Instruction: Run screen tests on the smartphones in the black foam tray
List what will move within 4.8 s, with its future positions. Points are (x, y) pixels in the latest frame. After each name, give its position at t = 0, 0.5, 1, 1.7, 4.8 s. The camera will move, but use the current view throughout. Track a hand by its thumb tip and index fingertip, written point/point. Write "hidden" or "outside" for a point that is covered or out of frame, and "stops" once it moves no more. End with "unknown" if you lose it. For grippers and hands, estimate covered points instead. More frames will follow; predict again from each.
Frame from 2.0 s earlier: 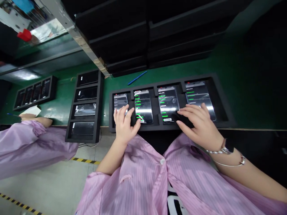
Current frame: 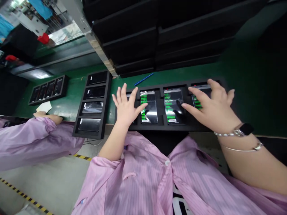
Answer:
left hand: (146, 105)/(138, 90) (148, 122)/(144, 113) (140, 98)/(130, 82) (134, 122)/(123, 108) unknown
right hand: (182, 104)/(188, 90) (183, 123)/(183, 114) (184, 96)/(189, 83) (190, 122)/(191, 109) (217, 112)/(224, 102)

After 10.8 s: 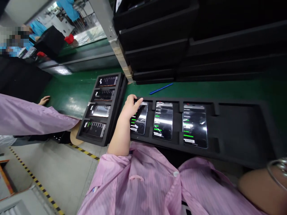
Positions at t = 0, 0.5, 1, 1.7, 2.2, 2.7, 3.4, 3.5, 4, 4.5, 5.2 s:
blue-edged smartphone: hidden hidden outside (207, 105) (204, 106) (251, 129) (241, 123) stops
blue pen: (161, 89) (161, 89) (161, 89) (161, 89) (161, 89) (161, 89) (160, 87) (160, 86) (189, 134) outside outside
blue pen cap: (153, 93) (153, 93) (153, 93) (153, 93) (153, 93) (153, 93) (153, 90) (153, 89) (168, 131) (202, 193) (138, 121)
left hand: (140, 99)/(137, 98) (140, 99)/(137, 99) (140, 98)/(136, 98) (140, 98)/(136, 98) (140, 98)/(137, 98) (140, 97)/(137, 98) (140, 97)/(137, 99) (140, 98)/(136, 99) (168, 133)/(168, 126) (215, 202)/(194, 188) (145, 121)/(144, 121)

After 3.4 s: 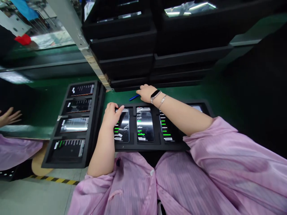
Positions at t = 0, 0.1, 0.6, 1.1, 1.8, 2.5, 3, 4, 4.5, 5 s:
blue pen: (138, 95) (139, 95) (169, 137) (229, 210) (246, 143) (204, 145) (203, 145) (169, 144) (141, 143) (139, 142)
blue pen cap: (133, 98) (133, 98) (152, 137) (193, 191) (123, 131) (121, 133) (124, 134) (123, 136) (116, 139) (113, 137)
left hand: (122, 106)/(118, 108) (122, 107)/(118, 109) (152, 139)/(151, 132) (199, 196)/(181, 187) (129, 130)/(128, 130) (127, 130)/(125, 130) (129, 131)/(127, 131) (127, 135)/(127, 135) (118, 138)/(120, 136) (112, 139)/(116, 133)
right hand: (141, 97)/(138, 94) (139, 97)/(138, 94) (162, 138)/(158, 135) (202, 205)/(214, 210) (219, 133)/(236, 142) (189, 137)/(201, 146) (187, 137)/(198, 145) (157, 139)/(165, 146) (129, 141)/(136, 144) (128, 141)/(135, 145)

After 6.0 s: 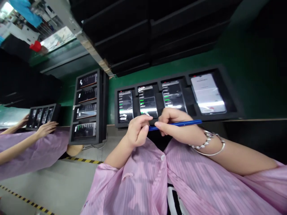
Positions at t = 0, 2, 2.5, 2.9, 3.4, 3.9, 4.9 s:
blue pen: (175, 125) (125, 78) stops
blue pen cap: (152, 128) (119, 82) stops
left hand: (147, 127)/(151, 117) (120, 96)/(118, 92) (119, 95)/(117, 90) (119, 94)/(117, 90) (119, 94)/(117, 90) (119, 95)/(118, 91) (140, 97)/(135, 88)

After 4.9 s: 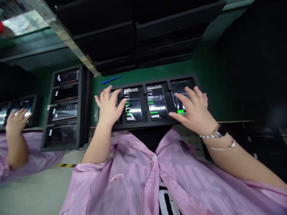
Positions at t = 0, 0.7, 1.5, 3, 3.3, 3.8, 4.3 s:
left hand: (125, 100)/(120, 91) (129, 140)/(125, 126) (134, 112)/(127, 99) (140, 128)/(138, 119) stops
right hand: (168, 113)/(173, 94) (173, 141)/(167, 125) (154, 111)/(158, 96) (150, 123)/(152, 116) stops

